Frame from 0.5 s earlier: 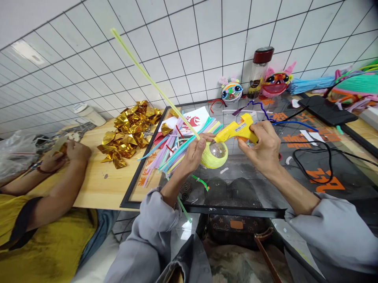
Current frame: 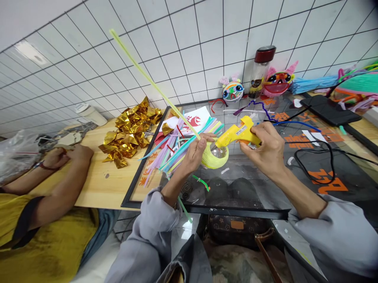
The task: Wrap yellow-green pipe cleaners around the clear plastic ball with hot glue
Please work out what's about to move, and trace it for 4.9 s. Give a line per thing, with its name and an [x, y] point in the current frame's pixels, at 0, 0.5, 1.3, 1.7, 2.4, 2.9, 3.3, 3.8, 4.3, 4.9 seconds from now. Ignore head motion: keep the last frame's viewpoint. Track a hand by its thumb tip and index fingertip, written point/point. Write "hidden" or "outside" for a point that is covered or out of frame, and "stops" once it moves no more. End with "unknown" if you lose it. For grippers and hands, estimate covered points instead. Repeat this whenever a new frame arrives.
yellow hot glue gun: [239, 133] [239, 130] [239, 134] [251, 125] [261, 130] [264, 132] stops
left hand: [205, 138]/[215, 144] [205, 139]/[214, 144] [205, 139]/[214, 144] [207, 141]/[214, 144] [224, 171]/[217, 144] [225, 169]/[219, 144] [225, 168]/[221, 143] [225, 168]/[220, 143] [225, 165]/[221, 142] [214, 151]/[219, 143]
right hand: [240, 140]/[246, 137] [240, 138]/[245, 136] [240, 141]/[246, 138] [249, 136]/[255, 134] [259, 131]/[266, 128] [220, 160]/[213, 159] [226, 151]/[223, 153] [225, 155]/[221, 156] [222, 156]/[219, 158] [223, 156]/[219, 159]

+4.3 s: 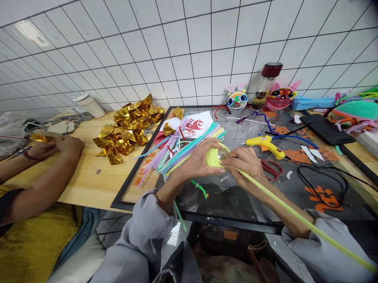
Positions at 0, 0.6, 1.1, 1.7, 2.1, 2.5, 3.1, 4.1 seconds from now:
left hand: [226, 173]/[224, 150] [217, 157]/[222, 150] [217, 156]/[222, 150] [217, 153]/[221, 148] [217, 153]/[218, 148] [222, 165]/[219, 150] [215, 152]/[220, 150] [218, 149]/[218, 149]

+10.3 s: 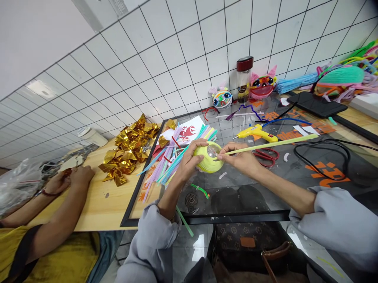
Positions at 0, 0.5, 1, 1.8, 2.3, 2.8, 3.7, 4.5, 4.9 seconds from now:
left hand: [203, 157]/[207, 147] [207, 158]/[208, 147] [208, 159]/[208, 147] [213, 161]/[208, 148] [214, 160]/[208, 147] stops
right hand: [217, 157]/[220, 158] [217, 157]/[221, 159] [217, 157]/[221, 159] [217, 157]/[222, 159] [217, 158]/[222, 160] [218, 159]/[223, 161] [223, 149]/[230, 154] [223, 144]/[212, 142] [220, 150]/[206, 149]

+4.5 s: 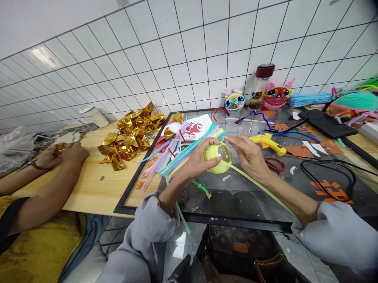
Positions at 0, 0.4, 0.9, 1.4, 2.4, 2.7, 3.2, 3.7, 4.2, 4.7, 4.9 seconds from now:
right hand: [234, 147]/[222, 142] [229, 152]/[215, 148] [230, 148]/[219, 143] [220, 162]/[210, 153] [216, 162]/[208, 151] [222, 163]/[210, 148] [223, 161]/[215, 151] [230, 157]/[217, 145] [226, 158]/[214, 152] [229, 152]/[219, 145] [225, 157]/[215, 150]

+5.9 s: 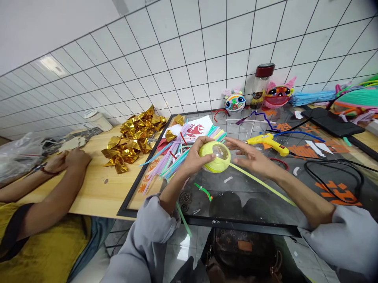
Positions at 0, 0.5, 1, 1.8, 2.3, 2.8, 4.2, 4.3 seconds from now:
clear plastic ball wrapped in yellow-green pipe cleaner: [215, 157] [217, 160] [218, 161] stops
left hand: [218, 156]/[212, 142] [218, 158]/[213, 145] [219, 157]/[213, 150] [218, 155]/[218, 149] [234, 184]/[223, 147] [230, 173]/[226, 149] [227, 175]/[226, 150] [227, 175]/[226, 150]
right hand: [230, 160]/[223, 139] [222, 170]/[220, 145] [220, 169]/[223, 146] [227, 160]/[224, 158] [226, 163]/[224, 154] [227, 166]/[222, 160] [228, 163]/[225, 164] [228, 163]/[225, 164]

